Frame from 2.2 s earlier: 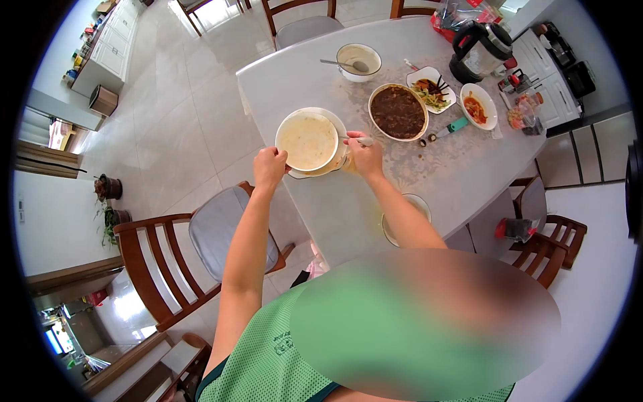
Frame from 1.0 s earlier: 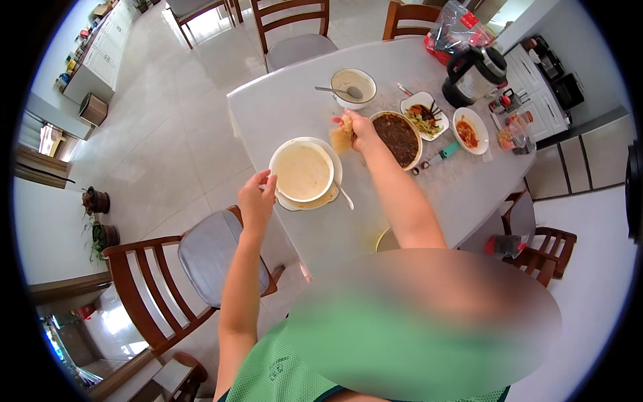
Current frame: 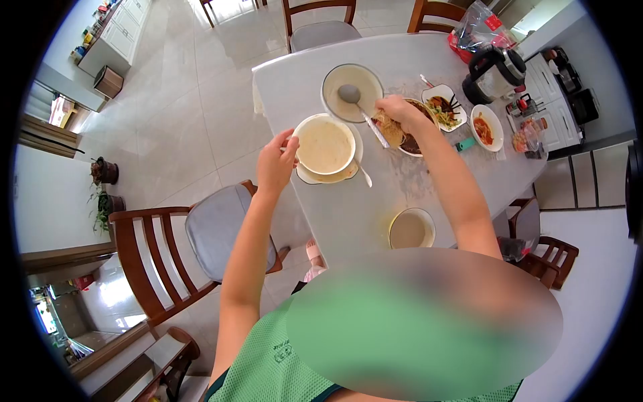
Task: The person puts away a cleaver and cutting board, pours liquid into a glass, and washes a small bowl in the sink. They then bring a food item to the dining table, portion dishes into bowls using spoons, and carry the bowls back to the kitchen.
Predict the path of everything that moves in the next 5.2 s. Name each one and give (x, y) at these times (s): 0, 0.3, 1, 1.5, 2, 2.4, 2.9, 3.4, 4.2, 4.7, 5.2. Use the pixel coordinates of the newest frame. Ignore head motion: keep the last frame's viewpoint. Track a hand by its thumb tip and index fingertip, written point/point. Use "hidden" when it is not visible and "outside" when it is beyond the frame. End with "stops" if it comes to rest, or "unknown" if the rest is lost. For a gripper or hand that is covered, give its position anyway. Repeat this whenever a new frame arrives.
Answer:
cream bowl with dark rim: (353, 92) (334, 129) (327, 144) stops
large round metal spoon: (363, 113) (345, 151) (335, 162) stops
tan loofah scrubber: (390, 130) (378, 155) (361, 171) (420, 177) (450, 246) (443, 239) (489, 221) (494, 208) (476, 210) (451, 218) (443, 178)
yellow bowl with white interior: (411, 230) (411, 230) (411, 230) (411, 230) (410, 232) (410, 230) (476, 187) (496, 178) stops
left hand: (295, 138)/(294, 132) (304, 135)/(295, 130) (302, 147)/(296, 142) (295, 160)/(290, 149) (395, 242)/(387, 234) (403, 235)/(396, 236) (430, 217)/(420, 215) (424, 229)/(420, 233) (419, 240)/(415, 242) (383, 243)/(382, 243) (358, 238)/(358, 238)
right hand: (376, 104)/(375, 111) (360, 135)/(361, 143) (350, 151)/(353, 146) (409, 149)/(407, 146) (439, 223)/(435, 224) (433, 222)/(431, 222) (493, 198)/(488, 201) (503, 193)/(499, 198) (474, 213)/(477, 207) (446, 224)/(451, 215) (444, 176)/(448, 176)

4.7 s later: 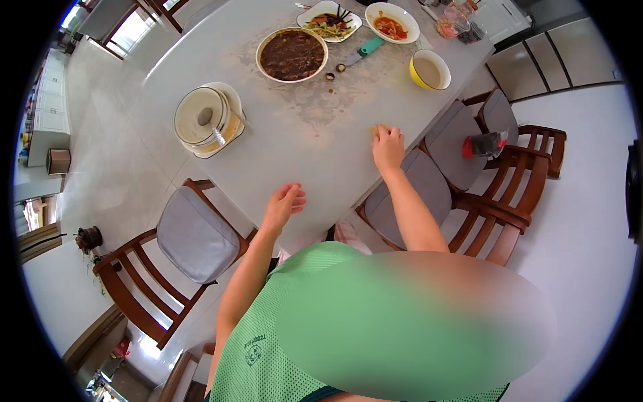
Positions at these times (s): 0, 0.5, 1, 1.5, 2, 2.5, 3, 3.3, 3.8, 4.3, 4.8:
tan loofah scrubber: (378, 131) (353, 91) (320, 102) (357, 93) (301, 120) (289, 104) (215, 111) (189, 127) (186, 129) (183, 131) (185, 126)
left hand: (296, 186)/(301, 186) (266, 191)/(273, 190) (283, 171)/(289, 172) (279, 168)/(285, 168) (288, 146)/(290, 145) (290, 107)/(276, 95) (208, 113)/(200, 106) (184, 126)/(180, 121) (181, 131)/(177, 126) stops
right hand: (375, 139)/(378, 127) (349, 89)/(357, 86) (321, 96)/(322, 94) (359, 85)/(359, 83) (302, 109)/(298, 108) (292, 81)/(283, 82) (290, 16)/(291, 16) (290, 20)/(290, 19) (214, 68)/(213, 66) (204, 101)/(207, 101) (226, 90)/(221, 87)

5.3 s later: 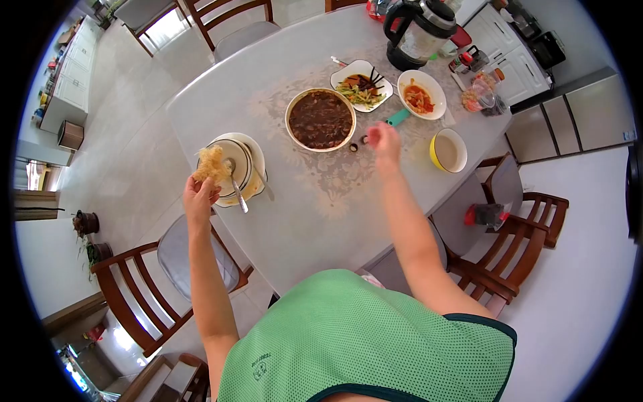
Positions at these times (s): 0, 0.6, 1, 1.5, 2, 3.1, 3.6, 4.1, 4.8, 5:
stack of white bowl and plates: (235, 171) (235, 171) (235, 171) (235, 171) (234, 172) (236, 190) (244, 254) (226, 338) (181, 401) (166, 400)
cream bowl with dark rim: (225, 168) (225, 168) (225, 168) (225, 168) (225, 168) (225, 188) (233, 260) (217, 351) outside outside
large round metal spoon: (235, 185) (235, 185) (235, 185) (235, 185) (235, 185) (239, 207) (249, 284) (237, 363) outside outside
slim metal spoon: (264, 183) (264, 183) (264, 183) (264, 183) (264, 183) (265, 211) (277, 288) (261, 356) outside outside
tan loofah scrubber: (212, 166) (214, 167) (209, 170) (217, 172) (218, 171) (220, 190) (226, 259) (214, 350) outside outside
white bowl of tomato dish: (422, 95) (421, 95) (424, 94) (379, 137) (328, 199) (332, 233) (325, 234) (258, 272) (146, 373) (134, 370)
left hand: (209, 176)/(208, 171) (210, 176)/(210, 173) (206, 180)/(204, 177) (212, 179)/(203, 171) (229, 205)/(235, 201) (230, 215)/(230, 209) (237, 281)/(239, 275) (239, 357)/(237, 352) outside outside
right hand: (381, 124)/(377, 125) (422, 111)/(416, 110) (421, 111)/(419, 108) (401, 165)/(395, 161) (356, 221)/(350, 216) (354, 258)/(351, 252) (354, 250)/(348, 244) (296, 269)/(291, 264) (153, 368)/(154, 366) (136, 364)/(138, 363)

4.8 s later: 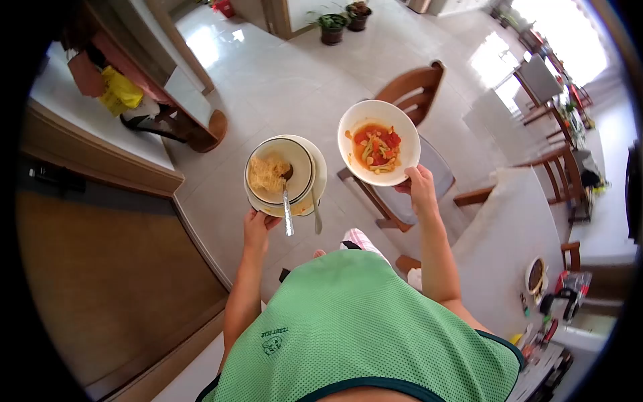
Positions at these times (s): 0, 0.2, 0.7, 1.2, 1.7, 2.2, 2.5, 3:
stack of white bowl and plates: (287, 179) (254, 139) (221, 66) (213, 18) outside outside outside outside
cream bowl with dark rim: (280, 171) (241, 121) (210, 45) (205, 1) outside outside outside outside
large round metal spoon: (286, 197) (249, 145) (214, 58) (209, 8) outside outside outside outside
slim metal spoon: (316, 212) (279, 159) (237, 66) (225, 12) outside outside outside outside
tan loofah scrubber: (268, 173) (233, 128) (204, 54) (201, 8) outside outside outside outside
white bowl of tomato dish: (379, 143) (332, 93) (268, 24) outside outside outside outside outside
left hand: (266, 205)/(270, 200) (234, 161)/(239, 156) (207, 77)/(210, 76) (202, 24)/(204, 23) (191, 1)/(193, 1) outside outside outside
right hand: (407, 170)/(399, 166) (361, 109)/(353, 110) (288, 24)/(284, 28) outside outside outside outside outside

